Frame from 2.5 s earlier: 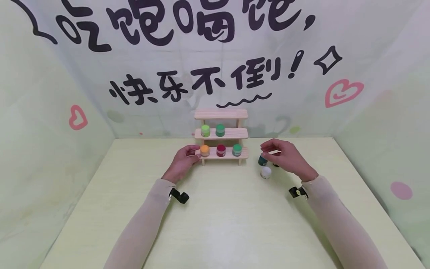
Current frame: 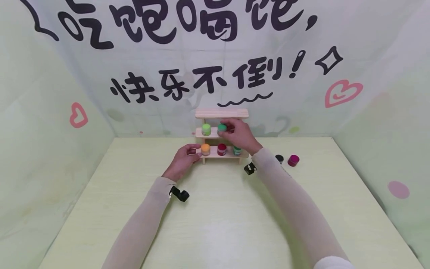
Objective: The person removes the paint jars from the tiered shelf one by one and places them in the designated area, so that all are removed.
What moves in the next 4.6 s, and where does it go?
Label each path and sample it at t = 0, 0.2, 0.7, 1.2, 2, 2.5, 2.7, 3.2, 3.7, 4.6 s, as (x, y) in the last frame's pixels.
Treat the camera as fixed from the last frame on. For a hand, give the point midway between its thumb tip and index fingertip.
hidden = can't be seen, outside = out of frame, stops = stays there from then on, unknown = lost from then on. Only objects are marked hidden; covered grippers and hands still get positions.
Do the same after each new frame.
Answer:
green paint jar: (222, 129) (223, 130) (227, 133) (234, 137) (248, 144) (261, 152) (267, 156) (279, 163) (283, 172) (284, 174)
right hand: (220, 128) (221, 129) (225, 132) (232, 136) (248, 143) (261, 150) (266, 154) (280, 162) (284, 170) (286, 170)

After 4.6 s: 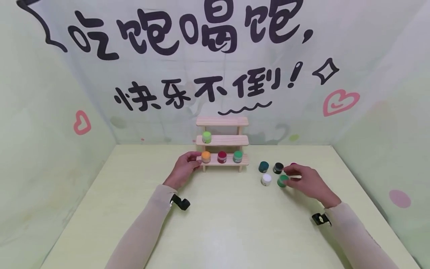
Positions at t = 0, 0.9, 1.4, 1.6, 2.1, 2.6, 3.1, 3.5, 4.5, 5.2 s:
lime green paint jar: (206, 137) (206, 137) (206, 137) (206, 137) (206, 137) (206, 137) (206, 137) (208, 137) (220, 144) (236, 154)
right hand: (285, 177) (269, 158) (249, 150) (244, 146) (227, 141) (212, 137) (205, 135) (207, 136) (220, 142) (237, 152)

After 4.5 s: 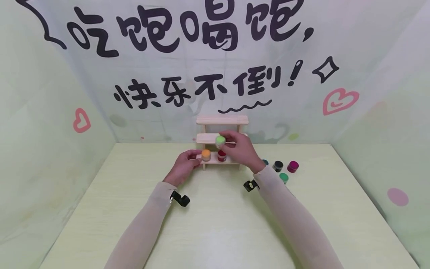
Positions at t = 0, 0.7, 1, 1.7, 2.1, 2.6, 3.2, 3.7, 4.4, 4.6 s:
lime green paint jar: (220, 142) (236, 152) (243, 154) (258, 161) (267, 165) (280, 170) (292, 174) (297, 177) (299, 181) (299, 181)
right hand: (220, 140) (237, 150) (243, 153) (259, 160) (269, 164) (281, 169) (293, 172) (298, 176) (299, 182) (300, 181)

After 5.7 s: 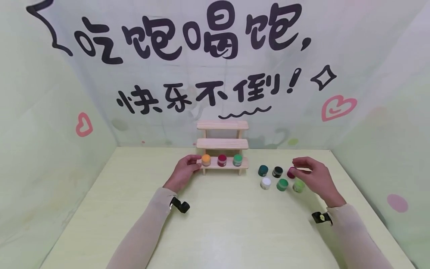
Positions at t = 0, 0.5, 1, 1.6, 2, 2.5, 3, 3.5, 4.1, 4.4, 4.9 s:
green paint jar: (238, 160) (238, 160) (238, 160) (238, 160) (238, 160) (239, 160) (240, 162) (244, 165) (250, 171) (253, 176) (258, 183)
right hand: (294, 165) (271, 160) (248, 159) (238, 160) (237, 160) (238, 161) (240, 162) (244, 165) (250, 170) (254, 176) (259, 184)

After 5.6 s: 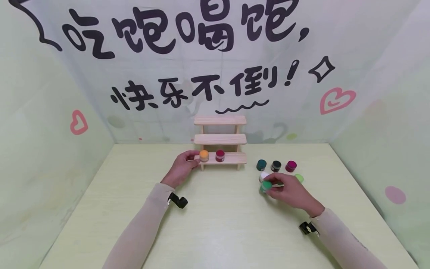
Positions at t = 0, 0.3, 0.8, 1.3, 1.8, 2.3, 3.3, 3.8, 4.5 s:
right hand: (267, 189) (269, 191) (271, 194) (270, 188) (262, 178) (252, 171) (229, 156) (219, 156) (221, 158)

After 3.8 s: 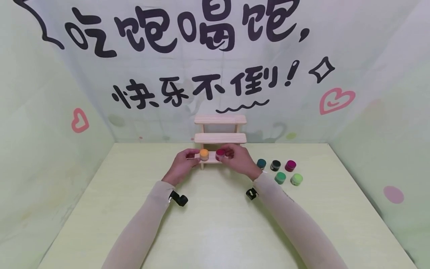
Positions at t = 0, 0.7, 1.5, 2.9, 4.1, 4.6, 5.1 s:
dark red paint jar: (220, 154) (223, 156) (230, 161) (256, 173) (280, 184) (284, 189) (286, 193)
right hand: (219, 155) (221, 157) (229, 160) (256, 173) (281, 183) (285, 189) (287, 193)

